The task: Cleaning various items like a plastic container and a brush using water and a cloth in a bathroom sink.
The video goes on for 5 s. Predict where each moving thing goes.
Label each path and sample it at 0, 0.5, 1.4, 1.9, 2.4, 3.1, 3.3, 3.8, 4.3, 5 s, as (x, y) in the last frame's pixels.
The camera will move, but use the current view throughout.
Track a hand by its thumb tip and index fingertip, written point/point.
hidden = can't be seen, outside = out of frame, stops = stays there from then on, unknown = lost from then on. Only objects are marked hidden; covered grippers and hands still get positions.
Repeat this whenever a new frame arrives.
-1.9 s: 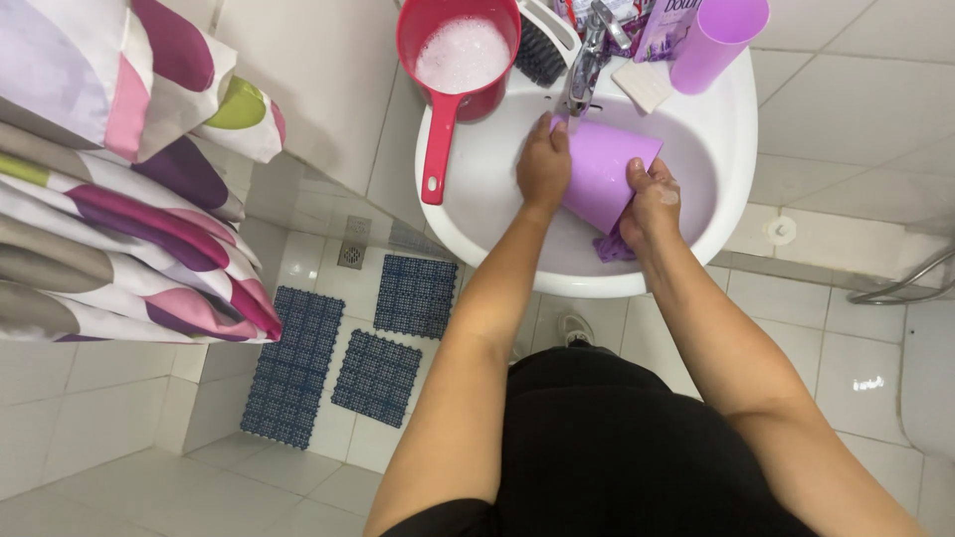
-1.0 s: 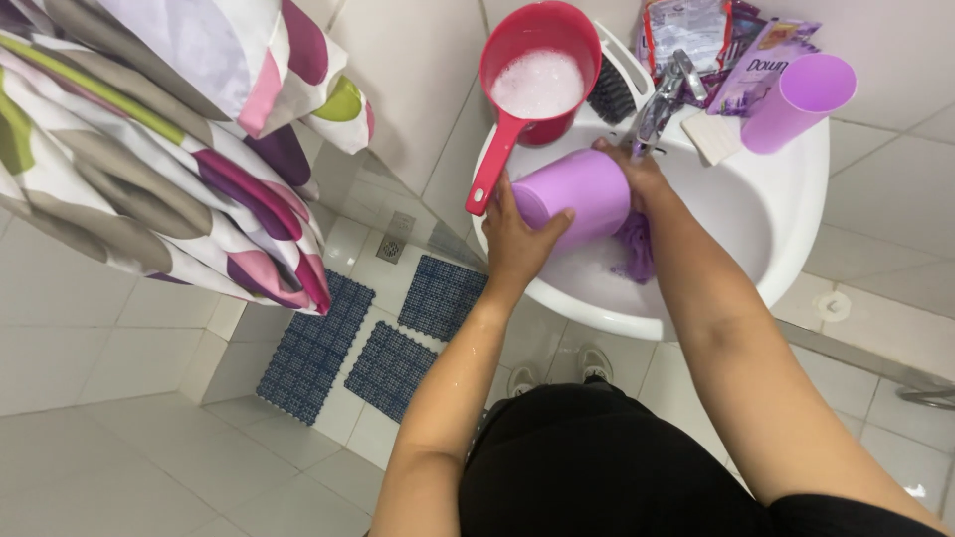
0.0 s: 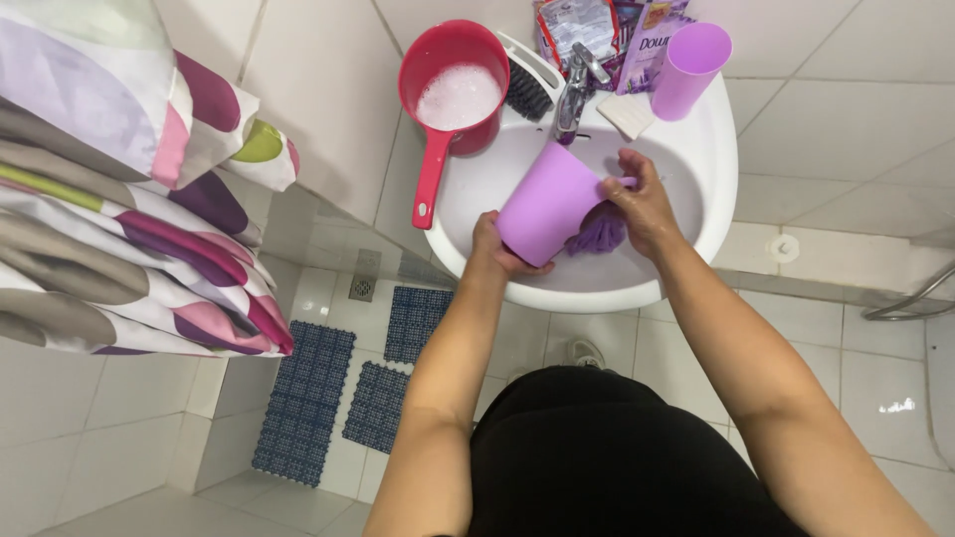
purple plastic container with bear design: (549, 204) (561, 210) (576, 212) (563, 212) (504, 205) (596, 206) (615, 209) (641, 161) (684, 70) (652, 176)
left hand: (503, 212)/(531, 210) (525, 227)/(547, 218) (517, 148)/(522, 145) (541, 169)/(538, 171) (560, 217)/(563, 215) (547, 185)/(551, 187) (531, 161)/(544, 160) (566, 156)/(568, 161) (587, 104)/(588, 122) (602, 84)/(599, 78)
right hand: (611, 171)/(627, 148) (559, 204)/(596, 143) (562, 208)/(590, 142) (584, 183)/(591, 139) (553, 170)/(555, 167) (596, 208)/(604, 138) (594, 239)/(628, 133) (608, 216)/(606, 99) (628, 142)/outside (617, 175)/(682, 104)

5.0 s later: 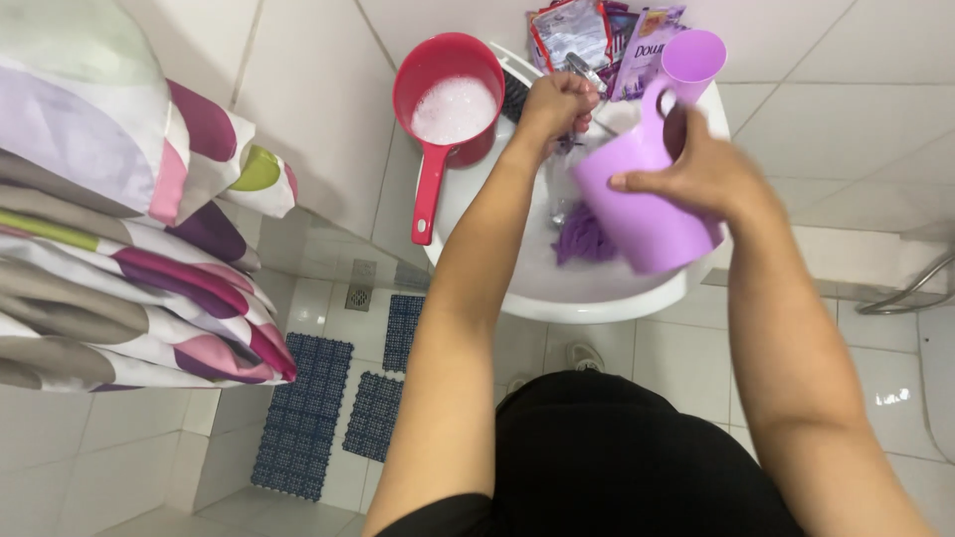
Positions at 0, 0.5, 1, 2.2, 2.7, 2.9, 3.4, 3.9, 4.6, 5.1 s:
purple plastic container with bear design: (651, 191) (566, 226) (547, 202) (579, 206) (579, 203) (573, 205) (568, 212) (517, 224) (523, 210) (527, 209)
purple cloth: (583, 237) (583, 237) (583, 237) (583, 237) (583, 237) (583, 237) (583, 237) (583, 237) (567, 267) hidden
left hand: (597, 99)/(594, 93) (574, 172)/(577, 161) (532, 200)/(525, 193) (598, 202)/(594, 185) (443, 181)/(422, 127) (442, 181)/(421, 130) (462, 180)/(423, 129) (464, 182)/(425, 133) (543, 215)/(511, 171) (535, 267)/(507, 239)
right hand: (616, 191)/(678, 119) (556, 184)/(558, 180) (543, 161)/(551, 168) (566, 246)/(623, 153) (559, 227)/(622, 148) (555, 231)/(617, 156) (548, 224)/(608, 168) (561, 199)/(521, 212) (556, 249)/(556, 200) (550, 264)/(538, 216)

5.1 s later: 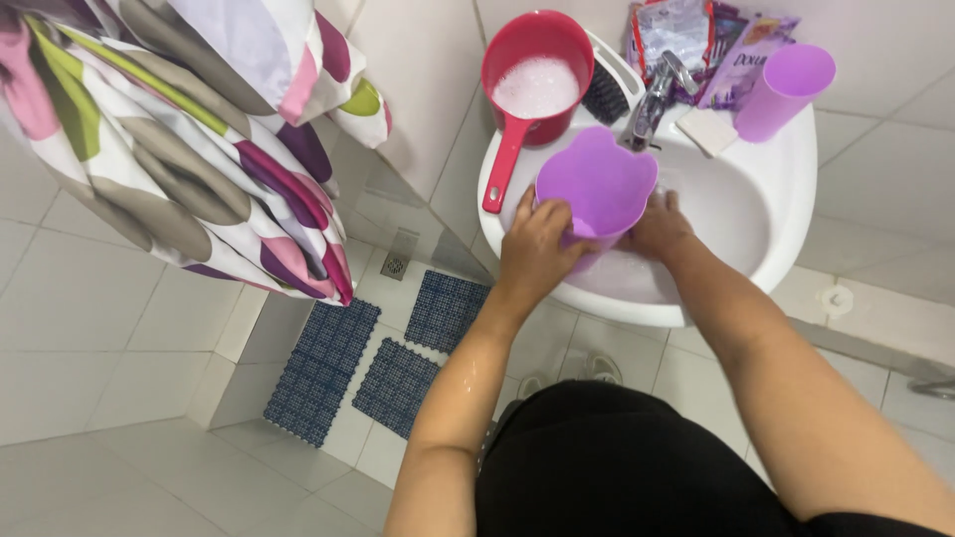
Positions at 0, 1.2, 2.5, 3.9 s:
purple plastic container with bear design: (594, 191) (580, 174) (597, 177) (597, 177)
purple cloth: hidden (620, 207) (659, 218) (684, 205)
left hand: (593, 248)/(570, 216) (565, 219)/(563, 203) (660, 254)/(635, 197) (695, 245)/(689, 240)
right hand: (600, 256)/(597, 205) (624, 190)/(628, 169) (663, 210)/(662, 210) (674, 151)/(685, 175)

